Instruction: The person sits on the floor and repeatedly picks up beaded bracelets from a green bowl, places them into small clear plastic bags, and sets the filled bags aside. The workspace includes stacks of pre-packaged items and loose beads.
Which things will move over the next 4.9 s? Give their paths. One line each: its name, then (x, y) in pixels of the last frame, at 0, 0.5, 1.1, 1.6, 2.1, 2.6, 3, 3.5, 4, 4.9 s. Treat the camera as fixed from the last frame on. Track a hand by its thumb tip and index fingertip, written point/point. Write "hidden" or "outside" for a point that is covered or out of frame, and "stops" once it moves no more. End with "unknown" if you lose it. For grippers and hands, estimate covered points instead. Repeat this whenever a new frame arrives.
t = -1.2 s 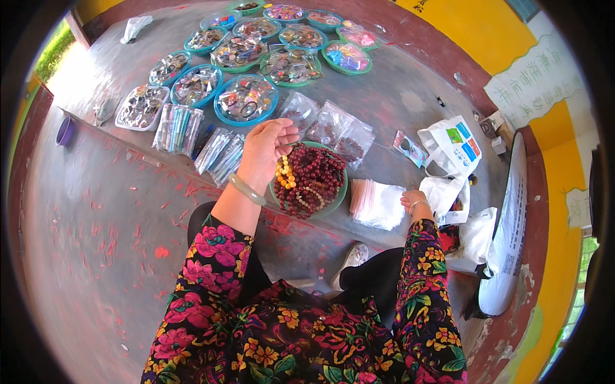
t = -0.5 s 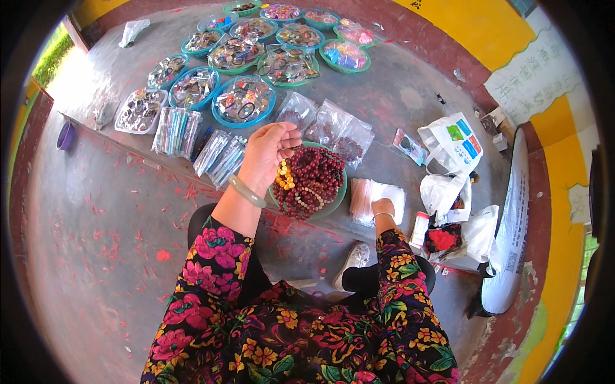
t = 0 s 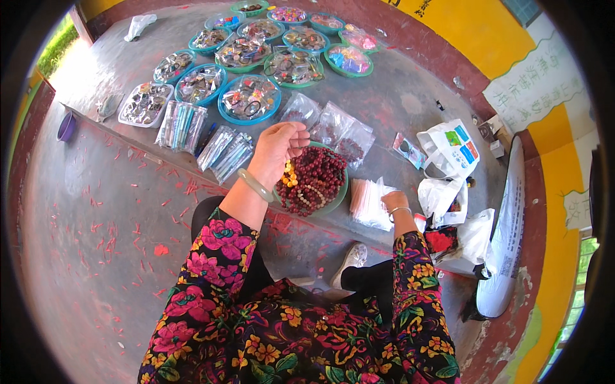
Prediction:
small clear plastic zip bag: (381, 201) (351, 165) (333, 157) (331, 154) (326, 165) (299, 137) (303, 142) (322, 172) (319, 180) (325, 176)
dark red beaded bracelet: hidden hidden hidden hidden hidden hidden (332, 170) (347, 160) (346, 168) (334, 171)
left hand: (293, 126)/(302, 128) (340, 174)/(340, 175) (330, 161)/(333, 165) (310, 159)/(321, 142) (312, 156)/(313, 154) (282, 135)/(282, 134) (284, 140)/(284, 141) (308, 162)/(306, 165) (315, 164)/(314, 165) (321, 165)/(323, 168)
right hand: (378, 198)/(383, 200) (355, 175)/(357, 177) (345, 165)/(352, 169) (339, 176)/(345, 176) (340, 162)/(346, 160) (323, 193)/(323, 186) (337, 174)/(338, 169) (368, 165)/(368, 155) (365, 170)/(361, 158) (350, 174)/(349, 165)

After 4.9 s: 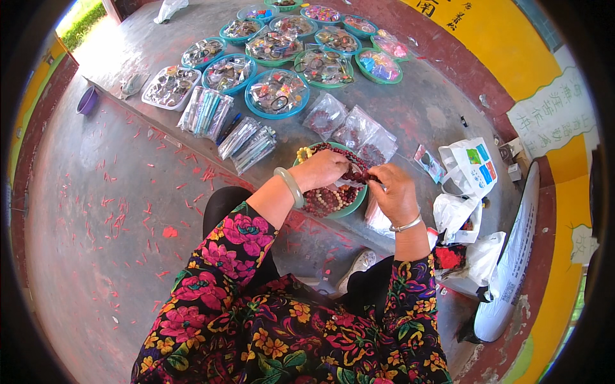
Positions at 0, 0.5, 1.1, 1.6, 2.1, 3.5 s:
small clear plastic zip bag: (349, 180) (352, 183) (349, 189) (352, 175) (353, 179) (382, 179)
dark red beaded bracelet: (359, 176) (357, 179) (353, 184) (353, 180) (352, 174) (373, 192)
left hand: (347, 168)/(348, 171) (353, 174)/(351, 176) (352, 176)/(355, 175) (349, 155)/(357, 163) (351, 156)/(361, 164) (362, 194)/(374, 168)
right hand: (375, 181)/(375, 172) (372, 184)/(370, 180) (363, 186)/(364, 181) (370, 178)/(373, 162) (365, 182)/(371, 170) (418, 172)/(415, 174)

